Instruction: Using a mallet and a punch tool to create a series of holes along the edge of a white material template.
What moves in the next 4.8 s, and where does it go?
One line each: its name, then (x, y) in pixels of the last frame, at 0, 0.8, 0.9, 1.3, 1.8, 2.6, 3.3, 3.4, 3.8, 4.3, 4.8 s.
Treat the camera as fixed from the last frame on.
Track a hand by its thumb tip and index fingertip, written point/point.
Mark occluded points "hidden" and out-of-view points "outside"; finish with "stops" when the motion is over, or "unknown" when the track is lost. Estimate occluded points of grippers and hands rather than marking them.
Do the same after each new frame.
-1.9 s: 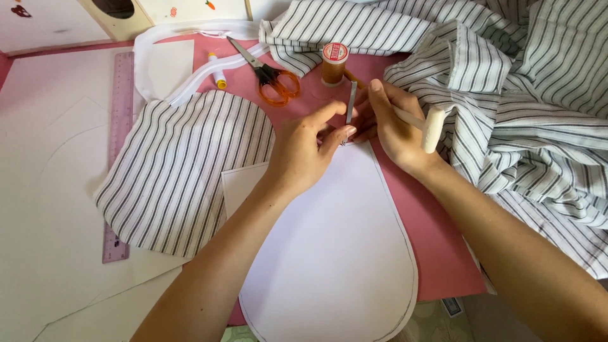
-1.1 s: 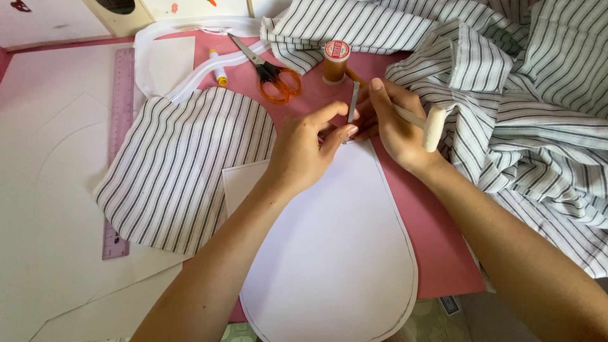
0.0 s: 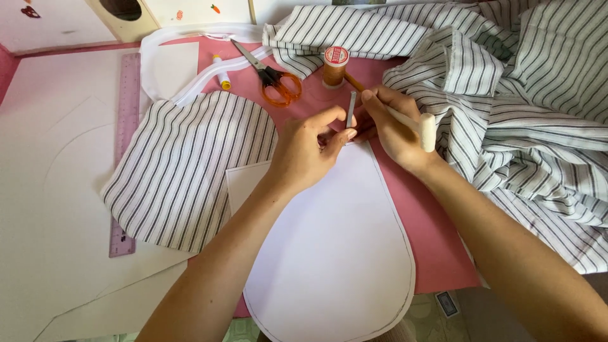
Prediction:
small wooden mallet: (412, 124) (490, 52) (426, 82) (420, 67) (395, 112) (364, 70) stops
metal punch tool: (351, 115) (351, 119) (350, 120) (351, 120) (352, 121) (335, 108) (347, 114) stops
right hand: (363, 91)/(352, 109) (435, 102)/(434, 128) (436, 129)/(449, 143) (455, 106)/(468, 152) (430, 142)/(449, 177) (374, 95)/(365, 132) (372, 98)/(364, 133) stops

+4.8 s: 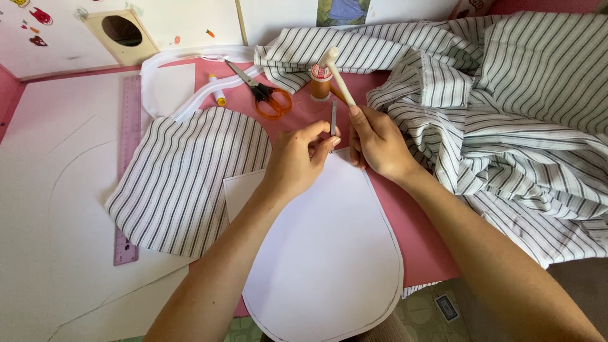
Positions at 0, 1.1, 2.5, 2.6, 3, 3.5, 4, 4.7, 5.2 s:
small wooden mallet: (342, 85) (339, 90) (359, 82) (337, 96) (341, 95) (353, 88) (352, 87) (355, 127) (365, 130)
left hand: (336, 138)/(334, 138) (337, 144)/(334, 146) (332, 145)/(330, 151) (330, 145)/(330, 149) (329, 138)/(331, 147) (334, 142)/(333, 148) (334, 142)/(333, 152) (330, 144)/(332, 146) (333, 145)/(331, 153)
right hand: (353, 109)/(349, 141) (352, 110)/(351, 142) (382, 102)/(381, 154) (360, 111)/(361, 156) (359, 112)/(354, 152) (364, 108)/(356, 143) (365, 110)/(355, 142) (382, 136)/(391, 175) (405, 142)/(418, 185)

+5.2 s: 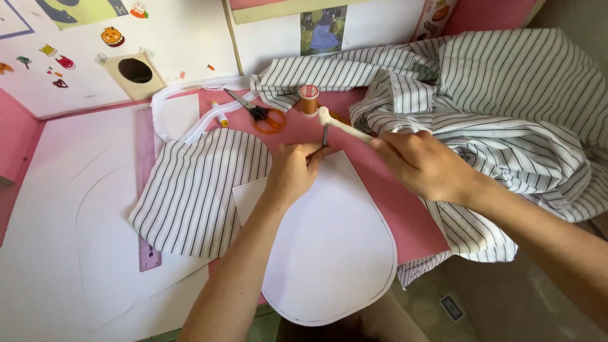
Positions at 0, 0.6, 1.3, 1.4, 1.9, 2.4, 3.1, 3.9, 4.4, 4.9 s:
small wooden mallet: (351, 131) (328, 121) (336, 113) (342, 110) (347, 105) (344, 122) (340, 108) (332, 113) stops
right hand: (383, 137)/(398, 170) (346, 135)/(348, 159) (352, 130)/(350, 159) (357, 127)/(351, 158) (363, 123)/(360, 157) (370, 142)/(389, 167) (362, 126)/(359, 162) (346, 125)/(344, 155) (347, 125)/(345, 156) (344, 122)/(341, 150)

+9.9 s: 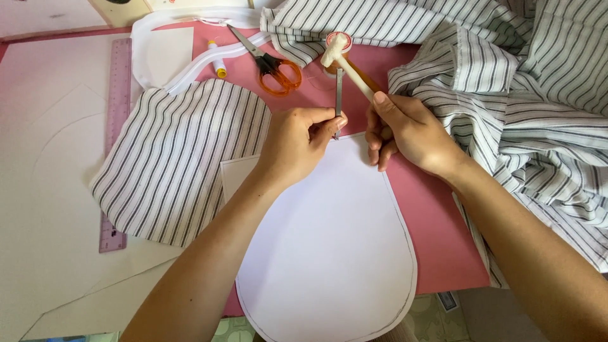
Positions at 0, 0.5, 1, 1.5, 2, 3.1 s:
metal punch tool: (339, 103) (339, 104) (342, 105) (342, 106) (341, 106) (348, 123)
left hand: (338, 121)/(344, 130) (340, 120)/(340, 135) (341, 120)/(339, 142) (341, 120)/(337, 144) (341, 120)/(333, 146) (341, 132)/(333, 151)

